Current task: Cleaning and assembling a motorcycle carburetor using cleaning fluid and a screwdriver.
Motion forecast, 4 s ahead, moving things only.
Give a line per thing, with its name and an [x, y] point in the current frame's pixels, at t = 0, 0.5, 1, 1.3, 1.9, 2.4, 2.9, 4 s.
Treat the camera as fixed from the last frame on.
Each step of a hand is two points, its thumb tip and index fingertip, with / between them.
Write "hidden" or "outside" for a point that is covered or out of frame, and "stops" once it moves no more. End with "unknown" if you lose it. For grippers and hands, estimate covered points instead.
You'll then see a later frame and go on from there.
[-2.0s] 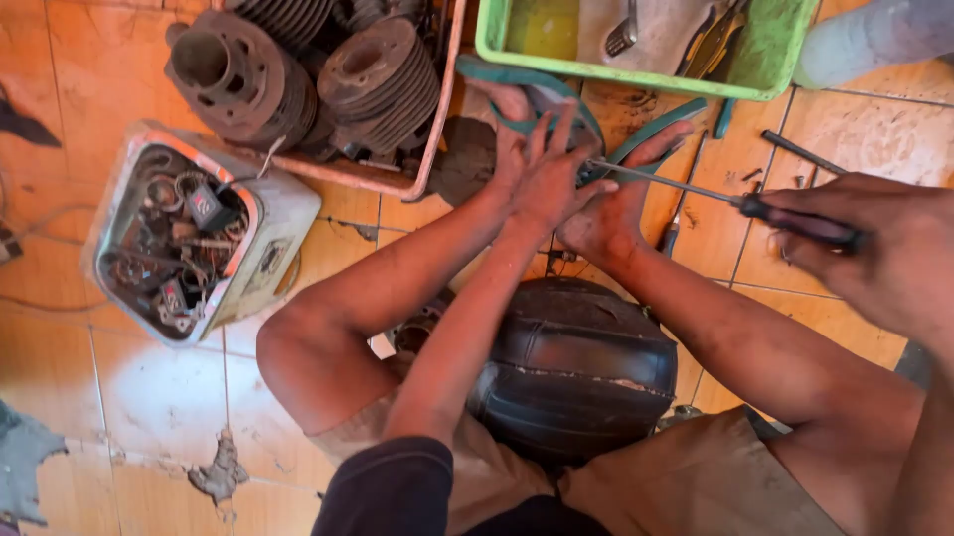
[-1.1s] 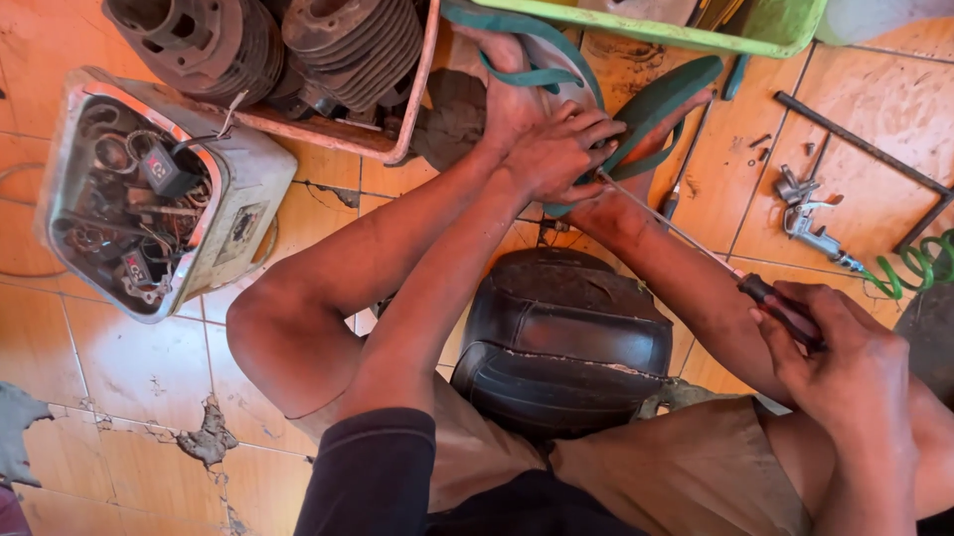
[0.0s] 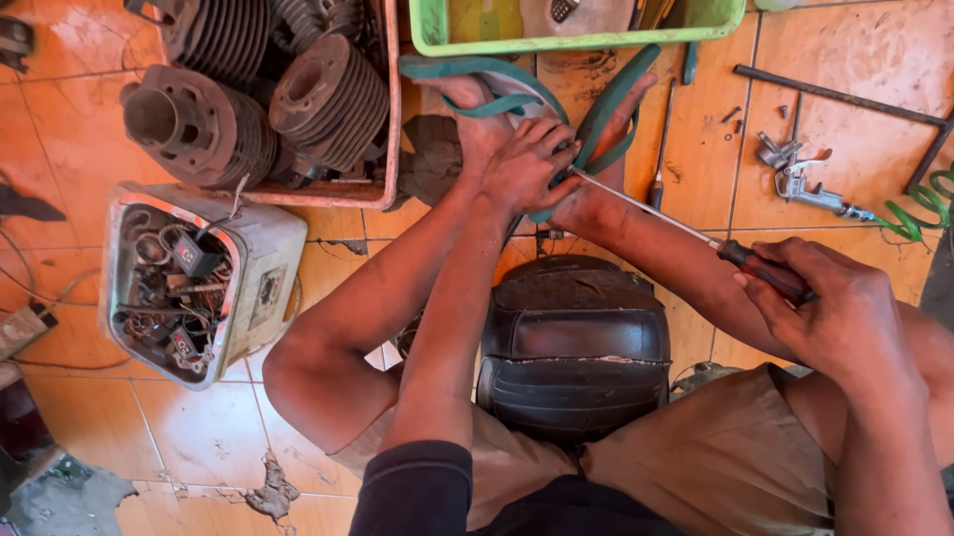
long screwdriver with red and black handle: [720, 247] [723, 241] [725, 235] [725, 240] [738, 217] stops
left hand: [576, 182]/[574, 147] [576, 175]/[574, 142] [577, 176]/[569, 154] [579, 177]/[570, 159] [581, 178]/[568, 162] [582, 176]/[568, 157] [583, 177]/[568, 164] [584, 176]/[562, 164]
right hand: [756, 285]/[770, 254] [753, 281]/[768, 248] [755, 258]/[768, 249] [749, 267]/[767, 247] [801, 257]/[804, 223] [823, 223]/[822, 203] [797, 259]/[832, 202] [800, 261]/[837, 200]

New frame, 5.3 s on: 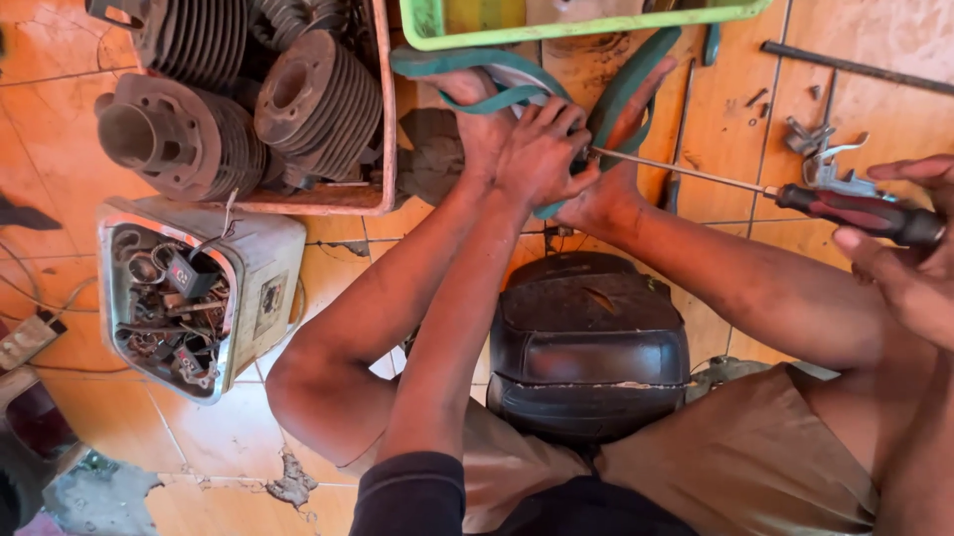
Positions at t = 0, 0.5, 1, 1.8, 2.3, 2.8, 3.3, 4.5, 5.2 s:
long screwdriver with red and black handle: [775, 194] [779, 182] [776, 190] [756, 220] [784, 212] [817, 154] [786, 110] [733, 75] [733, 75]
grey metal carburetor body: [578, 153] [580, 152] [580, 153] [580, 155] [576, 152] [561, 138] [525, 395] [614, 340] [637, 320]
left hand: [590, 165]/[577, 141] [594, 158]/[580, 138] [593, 157]/[579, 137] [592, 156]/[580, 135] [594, 153]/[580, 132] [575, 158]/[567, 102] [460, 419]/[496, 345] [565, 354]/[570, 308] [606, 376]/[580, 330]
right hand: [847, 238]/[908, 170] [606, 127]/[551, 137] [609, 136]/[572, 127] [555, 169]/[568, 134] [768, 150]/[784, 137] [835, 188]/[858, 183] [804, 158]/[829, 145] [647, 420]/[618, 298] [728, 300]/[647, 251]

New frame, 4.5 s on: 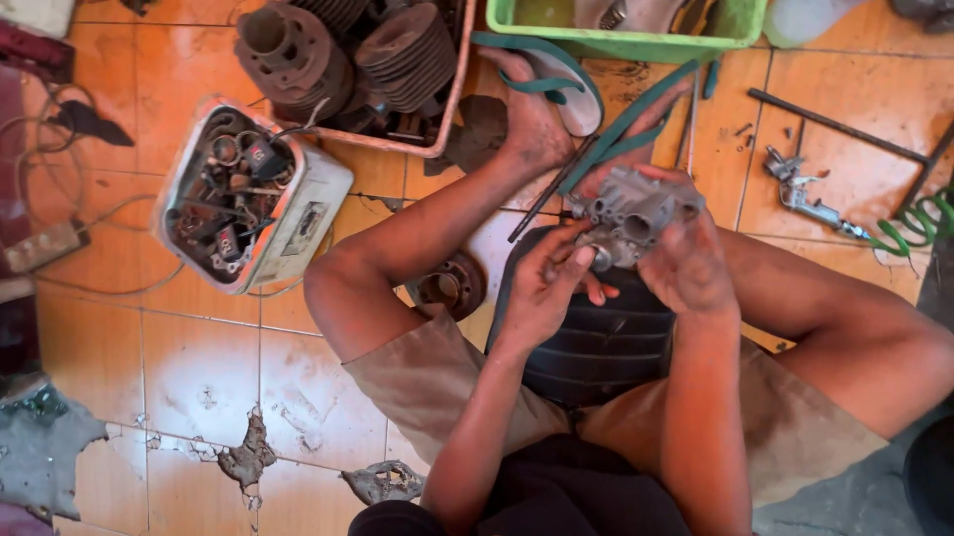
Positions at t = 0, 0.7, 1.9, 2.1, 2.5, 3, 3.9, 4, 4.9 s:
grey metal carburetor body: [632, 217] [651, 210] [660, 249] [697, 319] outside outside outside outside outside
clear plastic bottle with blue cap: [805, 18] [805, 18] [805, 18] [805, 18] [805, 18] [805, 18] outside outside outside
left hand: [586, 253]/[593, 224] [618, 274]/[601, 230] unknown
right hand: [661, 233]/[641, 167] [716, 178]/[659, 158] [696, 202]/[675, 172] [747, 266]/[707, 221] outside unknown

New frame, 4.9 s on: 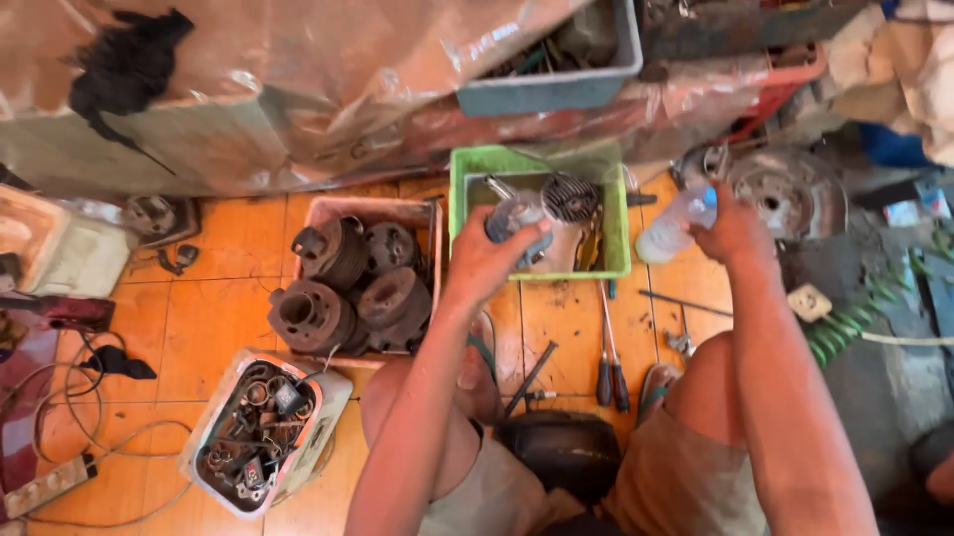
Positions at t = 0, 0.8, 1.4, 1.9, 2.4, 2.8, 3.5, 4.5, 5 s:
grey metal carburetor body: [517, 223] [533, 268] [622, 349] [613, 324] [555, 325] stops
clear plastic bottle with blue cap: [677, 225] [689, 232] [689, 232] [689, 232] [689, 232] [689, 232] [698, 237] [623, 275] [624, 288]
metal air blow gun on green coiled hose: [681, 342] [681, 342] [688, 413] [696, 398] [770, 363] [833, 236] [814, 233] [737, 258] [728, 264]
left hand: [555, 226]/[516, 217] [552, 265]/[513, 253] [616, 383]/[609, 334] [615, 358]/[597, 312] [556, 359]/[536, 313] [561, 281]/[550, 278] [712, 243]/[721, 178] [636, 252]/[641, 220] [640, 281]/[646, 252]
right hand: [689, 230]/[713, 184] [736, 232]/[729, 203] [650, 397]/[662, 372] [687, 409]/[690, 371] [760, 353]/[751, 342] [813, 240]/[847, 264] [795, 217]/[795, 257] [720, 275]/[717, 285] [710, 276]/[730, 300]

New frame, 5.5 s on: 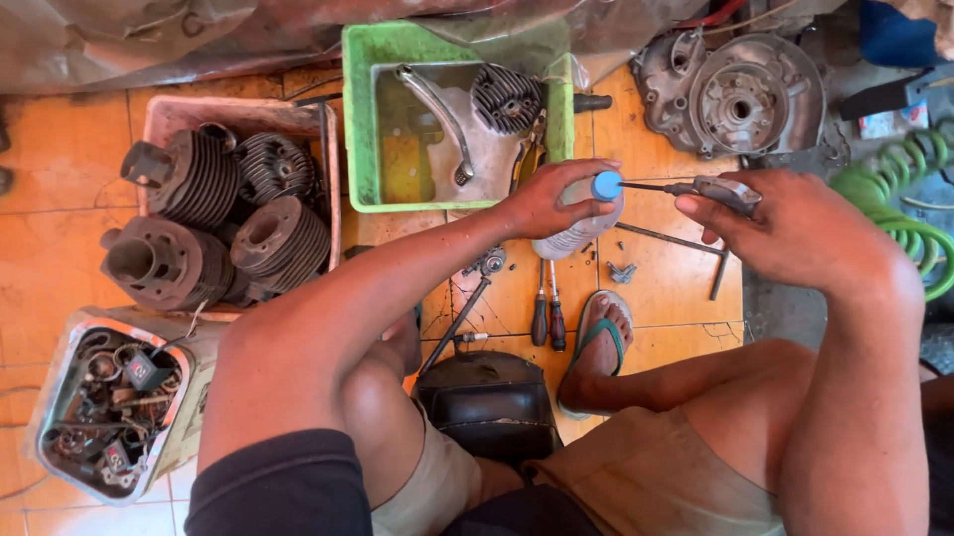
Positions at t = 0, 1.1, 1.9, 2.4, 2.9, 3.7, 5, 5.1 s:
clear plastic bottle with blue cap: [581, 216] [601, 213] [609, 200] [620, 193] [615, 199] [611, 199] [595, 186] [590, 192]
metal air blow gun on green coiled hose: [718, 191] [722, 167] [721, 155] [702, 168] [700, 168] [690, 165] [668, 161] [650, 174]
left hand: [606, 209]/[616, 166] [629, 220]/[635, 195] [631, 201]/[640, 159] [640, 214]/[635, 163] [630, 221]/[637, 176] [627, 221]/[631, 174] [616, 174]/[625, 143] [610, 176]/[625, 149]
right hand: [688, 207]/[711, 215] [687, 192]/[764, 233] [711, 193]/[727, 167] [693, 193]/[741, 195] [689, 198]/[753, 214] [683, 193]/[747, 205] [624, 163]/[659, 161] [615, 173]/[652, 163]

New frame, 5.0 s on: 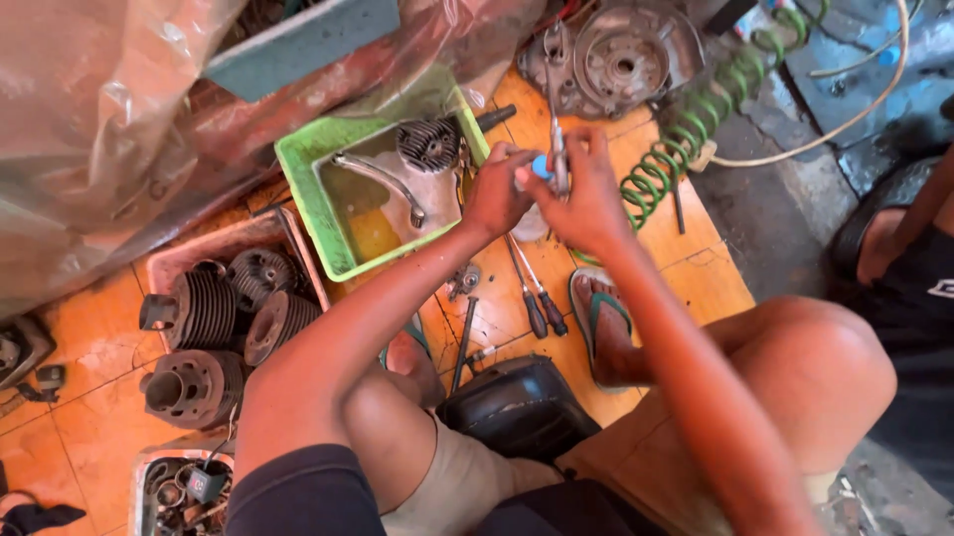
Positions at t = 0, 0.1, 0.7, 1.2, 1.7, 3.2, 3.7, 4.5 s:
clear plastic bottle with blue cap: [532, 201] [531, 208] [538, 198] [536, 178] [532, 173] [528, 183] [525, 190] [520, 195]
metal air blow gun on green coiled hose: [559, 161] [552, 176] [550, 163] [507, 142] [502, 148] [495, 151] [506, 149] [498, 145]
left hand: [542, 185]/[540, 157] [539, 189]/[544, 162] [552, 226]/[552, 190] [509, 152]/[520, 161] [496, 144]/[499, 168] [494, 144]/[496, 197] [504, 150]/[492, 197] [497, 149]/[483, 194]
right hand: [522, 176]/[553, 164] [522, 186]/[552, 166] [517, 174]/[544, 159] [538, 161]/[534, 133] [537, 159]/[547, 127] [521, 170]/[536, 137] [519, 181]/[529, 148] [511, 190]/[523, 154]

